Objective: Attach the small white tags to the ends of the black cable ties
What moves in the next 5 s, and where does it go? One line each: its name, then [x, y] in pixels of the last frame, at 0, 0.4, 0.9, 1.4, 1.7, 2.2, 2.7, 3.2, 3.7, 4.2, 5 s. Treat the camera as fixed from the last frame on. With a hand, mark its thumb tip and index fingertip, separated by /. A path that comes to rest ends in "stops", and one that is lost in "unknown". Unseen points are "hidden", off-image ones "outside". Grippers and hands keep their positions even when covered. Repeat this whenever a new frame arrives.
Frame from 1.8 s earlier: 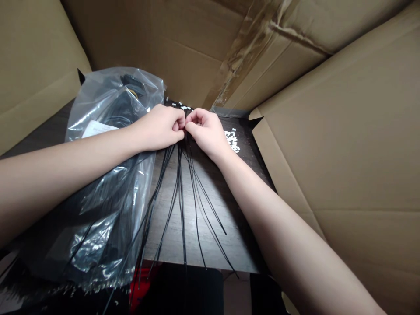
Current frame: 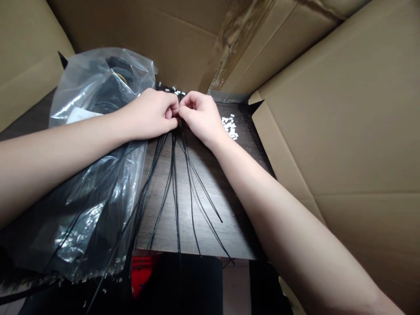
thin black cable ties: [136, 208] [137, 209] [136, 208] [134, 201] [135, 200] [136, 201] [134, 202] [132, 202] [134, 204] [133, 202] [129, 202]

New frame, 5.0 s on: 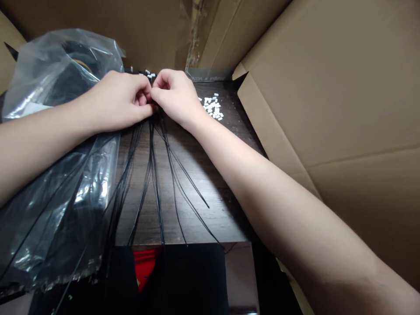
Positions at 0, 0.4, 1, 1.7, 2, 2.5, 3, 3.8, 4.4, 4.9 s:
thin black cable ties: [110, 201] [109, 198] [109, 197] [109, 196] [107, 197] [106, 195] [105, 196] [109, 199] [103, 193] [97, 183]
left hand: [150, 106]/[145, 106] [153, 101]/[142, 104] [151, 106]/[142, 106] [155, 102]/[142, 105] [157, 103]/[142, 104] [158, 100]/[142, 103] [153, 99]/[144, 104] [148, 103]/[145, 104] [156, 101]/[142, 104] [155, 99]/[139, 95]
right hand: [151, 89]/[157, 95] [152, 86]/[158, 92] [153, 88]/[157, 94] [152, 87]/[155, 93] [151, 86]/[157, 92] [149, 86]/[157, 91] [151, 85]/[156, 92] [153, 88]/[155, 94] [148, 86]/[157, 92] [146, 85]/[155, 85]

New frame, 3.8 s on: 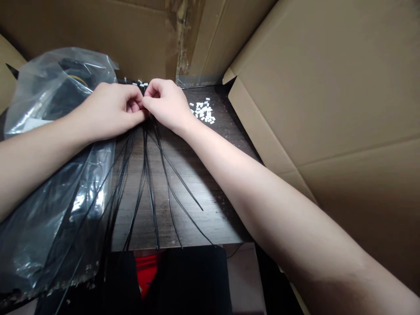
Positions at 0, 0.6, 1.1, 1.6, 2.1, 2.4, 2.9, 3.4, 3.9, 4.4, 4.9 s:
thin black cable ties: [107, 207] [101, 201] [96, 191] [96, 200] [100, 202] [107, 202] [120, 202] [123, 202] stops
left hand: [142, 113]/[139, 114] [149, 111]/[136, 113] [148, 109]/[133, 106] [145, 107]/[139, 109] [143, 107]/[142, 106] [142, 111]/[142, 109] [138, 111]/[140, 112] stops
right hand: [146, 98]/[148, 104] [141, 96]/[149, 101] [139, 96]/[148, 95] [138, 92]/[148, 97] [141, 94]/[146, 99] [141, 98]/[146, 100] [141, 105]/[143, 102] [138, 105]/[143, 102] [138, 105]/[142, 102] [139, 104]/[141, 104] [141, 106]/[144, 105]

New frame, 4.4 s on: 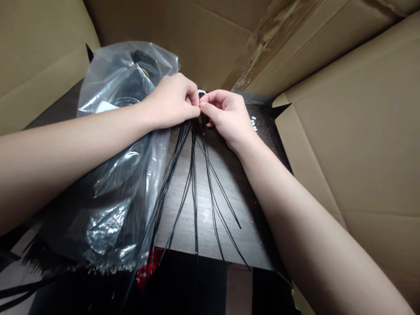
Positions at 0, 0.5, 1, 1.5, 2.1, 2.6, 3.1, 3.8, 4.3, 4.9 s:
thin black cable ties: [159, 194] [159, 197] [158, 197] [159, 196] [155, 196] [152, 195] [154, 196] [159, 197] [160, 198] [171, 201]

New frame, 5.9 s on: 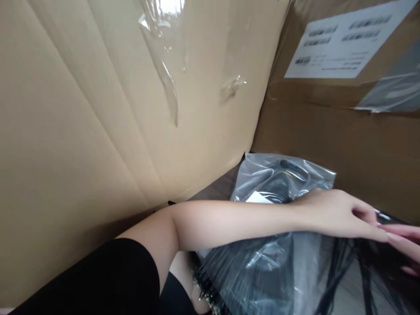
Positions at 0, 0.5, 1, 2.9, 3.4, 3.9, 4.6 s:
thin black cable ties: hidden hidden [311, 297] outside outside [317, 314] [227, 251]
small white tag: hidden hidden [407, 217] hidden hidden [390, 216] [416, 226]
left hand: [383, 237]/[372, 239] [411, 236]/[383, 235] [398, 224]/[392, 228] [385, 217]/[377, 229] [384, 216]/[383, 228] [388, 212]/[391, 225] [413, 229]/[404, 235]

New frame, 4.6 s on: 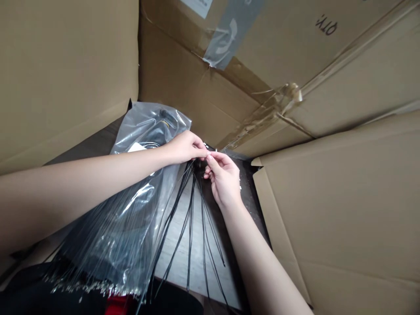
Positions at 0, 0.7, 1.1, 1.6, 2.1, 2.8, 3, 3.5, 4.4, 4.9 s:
thin black cable ties: [108, 219] [114, 217] [112, 220] [115, 219] [115, 219] [115, 220] [115, 219] [116, 220] [163, 200] [169, 200]
right hand: [206, 155]/[208, 154] [207, 157]/[209, 154] [205, 158]/[205, 156] [206, 157]/[210, 157] [209, 157]/[210, 157] [206, 158]/[207, 159] [206, 158]/[207, 159] [209, 157]/[212, 157] [207, 156]/[206, 157] [214, 151]/[209, 152]

